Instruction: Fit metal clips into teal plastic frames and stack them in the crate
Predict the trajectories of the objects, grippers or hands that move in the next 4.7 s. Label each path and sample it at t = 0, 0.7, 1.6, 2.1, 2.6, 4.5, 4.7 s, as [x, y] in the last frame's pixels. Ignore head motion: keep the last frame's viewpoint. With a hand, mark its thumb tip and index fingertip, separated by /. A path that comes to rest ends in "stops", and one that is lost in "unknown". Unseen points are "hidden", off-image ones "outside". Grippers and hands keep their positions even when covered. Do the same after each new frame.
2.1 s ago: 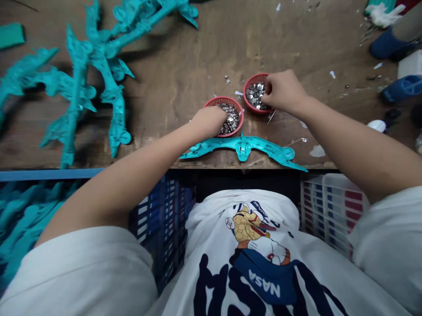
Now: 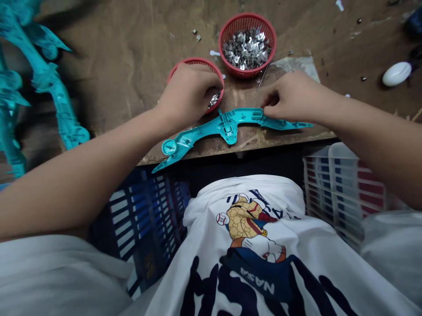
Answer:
teal plastic frame: [228, 125] [228, 126] [233, 123] [230, 124] [219, 127] [235, 125] [236, 126]
left hand: [211, 94]/[223, 98] [233, 100]/[229, 84] [223, 142]/[238, 142] [224, 140]/[234, 138] [190, 92]/[190, 94] [225, 137]/[244, 122] [226, 135]/[243, 117]
right hand: [263, 114]/[260, 114] [252, 111]/[246, 111] [254, 110]/[246, 115] [243, 121]/[242, 121] unknown

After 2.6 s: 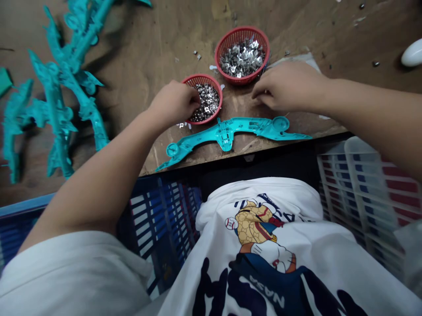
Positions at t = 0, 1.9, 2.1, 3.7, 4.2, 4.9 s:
teal plastic frame: [225, 133] [239, 129] [240, 130] [243, 132] [238, 134] [214, 137]
thin metal rod: hidden hidden hidden [265, 94] [269, 104] [266, 100]
left hand: [195, 104]/[196, 106] [230, 141]/[247, 125] [231, 139]/[246, 121] [236, 140]/[251, 127] [226, 135]/[238, 126] outside

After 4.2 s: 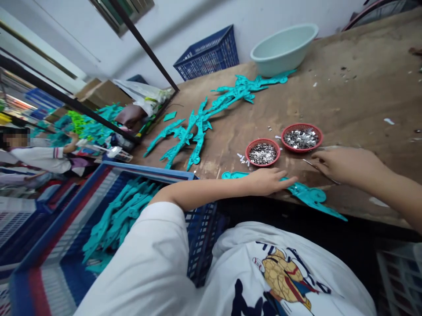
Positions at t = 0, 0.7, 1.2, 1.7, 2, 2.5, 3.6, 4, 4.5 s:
teal plastic frame: [285, 183] [263, 178] [296, 186] [295, 168] [298, 177] hidden [284, 190] stops
teal plastic frame: hidden [177, 112] [309, 135] [304, 145] [302, 147] [279, 177] [279, 178] [280, 180] [285, 181]
small metal clip: hidden hidden hidden hidden hidden hidden hidden [311, 139] [320, 177]
left hand: [274, 179]/[286, 177] [189, 124]/[184, 120] [303, 188]/[293, 166] [241, 192]/[245, 179] [242, 190]/[247, 180] [252, 179]/[255, 171] [258, 183]/[259, 179] [257, 178]/[260, 178] [263, 182]/[262, 176]
right hand: [312, 159]/[310, 164] [300, 192]/[278, 172] [298, 143]/[291, 144] [303, 159]/[305, 132] [312, 160]/[303, 139] [290, 181]/[279, 165] [308, 141]/[307, 141] [307, 141]/[306, 143] [307, 177]/[313, 175]

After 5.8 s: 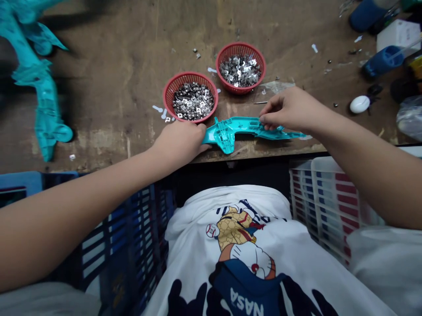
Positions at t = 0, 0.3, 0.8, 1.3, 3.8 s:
teal plastic frame: [225, 133] [225, 134] [223, 133] [219, 132] [222, 142]
left hand: [204, 147]/[197, 138] [205, 147]/[198, 139] [203, 146]/[194, 137] [175, 106]/[179, 109] [194, 148]/[201, 134]
right hand: [249, 125]/[252, 120] [252, 126]/[254, 124] [245, 124]/[248, 123] [245, 110]/[249, 107] [251, 121]/[248, 123]

